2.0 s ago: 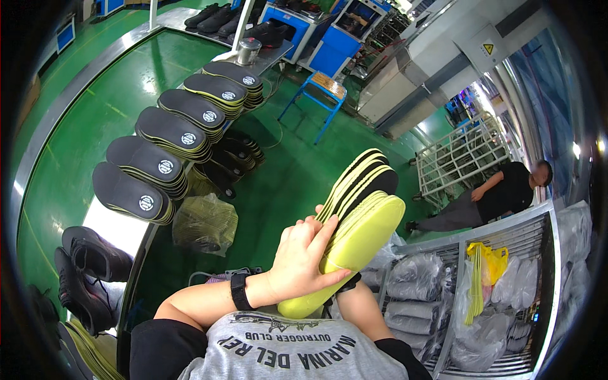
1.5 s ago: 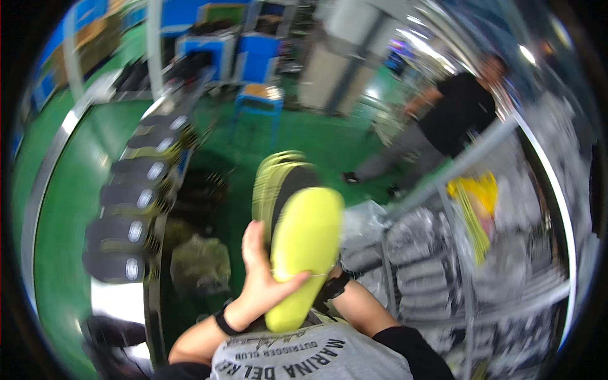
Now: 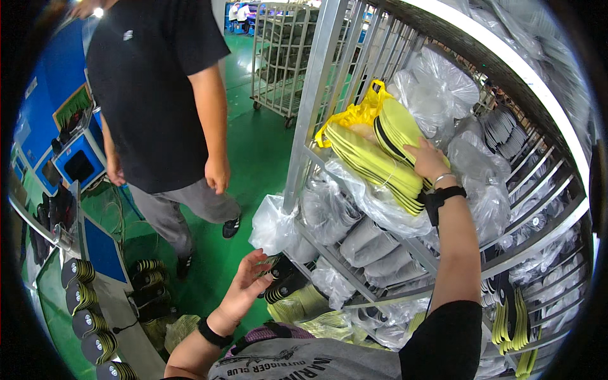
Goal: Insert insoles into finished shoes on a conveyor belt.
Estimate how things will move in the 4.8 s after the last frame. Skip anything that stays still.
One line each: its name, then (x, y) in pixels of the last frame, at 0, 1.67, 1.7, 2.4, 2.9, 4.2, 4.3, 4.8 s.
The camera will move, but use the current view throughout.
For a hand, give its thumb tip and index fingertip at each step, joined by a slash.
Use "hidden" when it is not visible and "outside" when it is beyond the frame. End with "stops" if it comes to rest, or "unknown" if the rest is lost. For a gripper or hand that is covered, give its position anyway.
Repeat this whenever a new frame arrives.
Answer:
bundle of yellow-green and black insoles: (400, 135) (382, 163) (382, 163) (382, 163) (382, 163) hidden hidden hidden
banded bundle of yellow-green and black insoles: (374, 167) (280, 242) (264, 253) outside outside hidden hidden hidden
left hand: (271, 278)/(264, 252) (257, 289)/(257, 265) (251, 293)/(251, 266) outside outside unknown
right hand: (420, 160)/(407, 147) (348, 266)/(350, 227) (337, 274)/(335, 237) outside/(167, 372) outside unknown

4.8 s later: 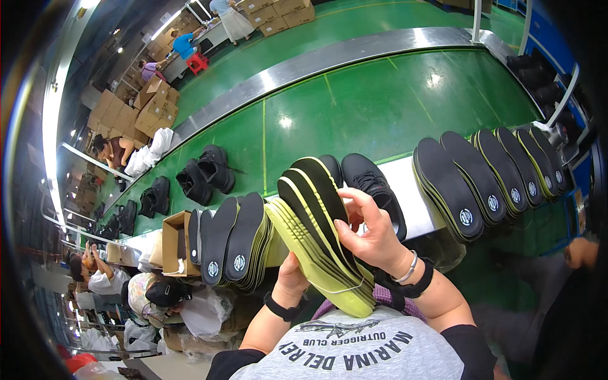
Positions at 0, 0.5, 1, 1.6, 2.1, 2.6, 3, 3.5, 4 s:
banded bundle of yellow-green and black insoles: (319, 237) (327, 233) (327, 229) (300, 238) (289, 231) (317, 213) (367, 189) (362, 204) (351, 196)
black insole with yellow-green underside: hidden hidden hidden hidden (354, 214) (460, 174) (453, 183) stops
black insole with yellow-green underside: hidden hidden hidden hidden hidden hidden hidden (380, 209) (486, 172)
left hand: (291, 253)/(316, 229) (297, 250)/(318, 228) (318, 253)/(318, 226) (279, 246)/(303, 219) (267, 240)/(292, 224) (298, 217)/(310, 204) (374, 196)/(367, 185) (373, 228)/(355, 189) (334, 214)/(354, 194)
right hand: (340, 223)/(343, 192) (349, 214)/(349, 177) (352, 215)/(355, 221) (345, 254)/(324, 233) (401, 211)/(391, 210) (469, 198)/(468, 200) (405, 249)/(417, 198) (410, 245)/(393, 213) (497, 192)/(492, 180)

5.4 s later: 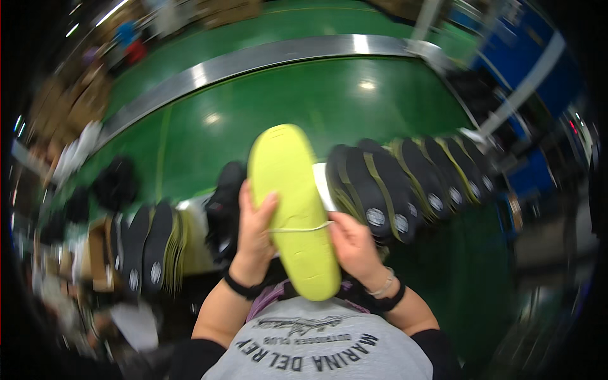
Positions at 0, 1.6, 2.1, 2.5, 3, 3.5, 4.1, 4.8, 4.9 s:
black insole with yellow-green underside: (393, 194) (393, 194) (393, 194) (392, 191) (391, 186) (360, 177) (330, 209) (335, 206) (329, 205)
left hand: (274, 194)/(263, 174) (450, 321)/(453, 309) (437, 303)/(438, 290) (238, 224)/(235, 211) (289, 243)/(259, 210) (271, 217)/(265, 199) (278, 229)/(280, 195) (288, 202)/(295, 196) (290, 202)/(298, 197)

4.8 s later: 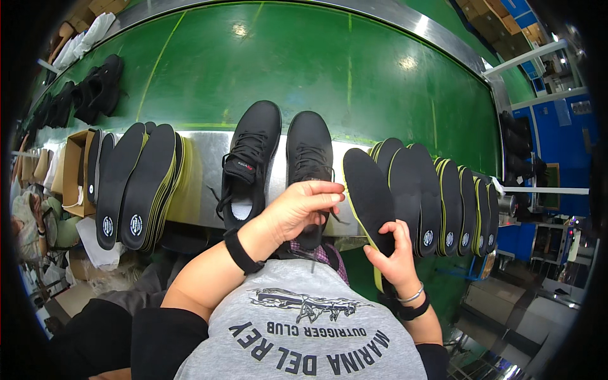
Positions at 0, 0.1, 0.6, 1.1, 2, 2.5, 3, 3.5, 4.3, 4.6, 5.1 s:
black insole with yellow-green underside: (371, 209) (367, 208) (364, 207) (365, 208) (377, 255) (343, 221) (349, 217) (346, 214) (342, 211) (348, 213) (348, 212)
black lace-up sneaker: (310, 173) (310, 173) (310, 173) (310, 173) (314, 186) (327, 183) (326, 187) (317, 180) (330, 186) (330, 179) (313, 183)
left hand: (335, 196)/(341, 187) (338, 198)/(344, 191) (335, 194)/(343, 190) (335, 191)/(344, 192) (334, 176)/(328, 167) (334, 181)/(330, 173) (337, 183)/(332, 175) (339, 185)/(334, 175) (341, 177)/(328, 159) (259, 140)/(257, 115) (228, 201)/(211, 170)
right hand: (367, 250)/(384, 233) (362, 249)/(378, 232) (359, 248)/(374, 231) (360, 248)/(376, 230) (385, 257)/(383, 267) (338, 228)/(342, 226) (358, 248)/(367, 237) (341, 222)/(342, 218) (345, 243)/(349, 236) (361, 219)/(367, 214) (392, 208)/(417, 198)

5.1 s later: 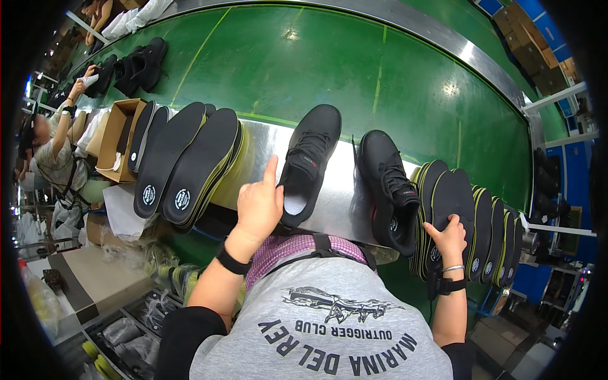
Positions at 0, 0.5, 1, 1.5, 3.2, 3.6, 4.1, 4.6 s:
black insole with yellow-green underside: (450, 211) (467, 220) (438, 214) (385, 223) (334, 181) (339, 192) (333, 189) (328, 187)
left hand: (282, 194)/(270, 161) (291, 179)/(317, 155) (307, 197)/(300, 179) (307, 181)/(318, 154) (330, 146)/(326, 155) (329, 150)/(325, 155) (315, 148)/(315, 153) (321, 149)/(318, 155)
right hand: (429, 227)/(452, 220) (462, 222)/(471, 211) (430, 232)/(442, 210) (399, 258)/(402, 238) (328, 196)/(338, 193) (353, 214)/(355, 208) (323, 200)/(320, 192) (343, 223)/(343, 218)

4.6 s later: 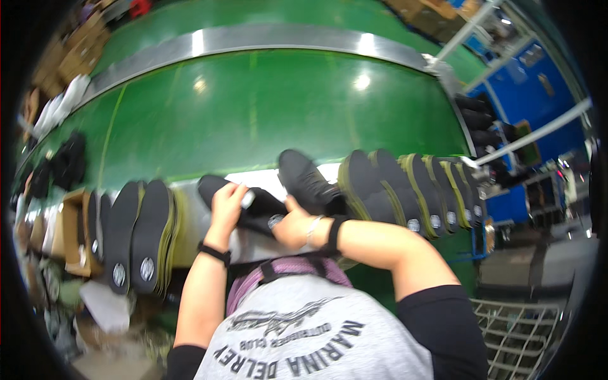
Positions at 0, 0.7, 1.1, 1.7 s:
black insole with yellow-green underside: (266, 217) (292, 229) (258, 189) (204, 128)
black lace-up sneaker: (311, 184) (317, 186) (294, 151) (242, 104)
black lace-up sneaker: (243, 204) (284, 212) (257, 179) (203, 121)
left hand: (244, 186)/(245, 192) (293, 196)/(290, 196) (209, 190)/(201, 171) (243, 234)/(239, 220)
right hand: (291, 242)/(290, 237) (305, 228)/(320, 226) (282, 182)/(287, 180) (287, 248)/(287, 239)

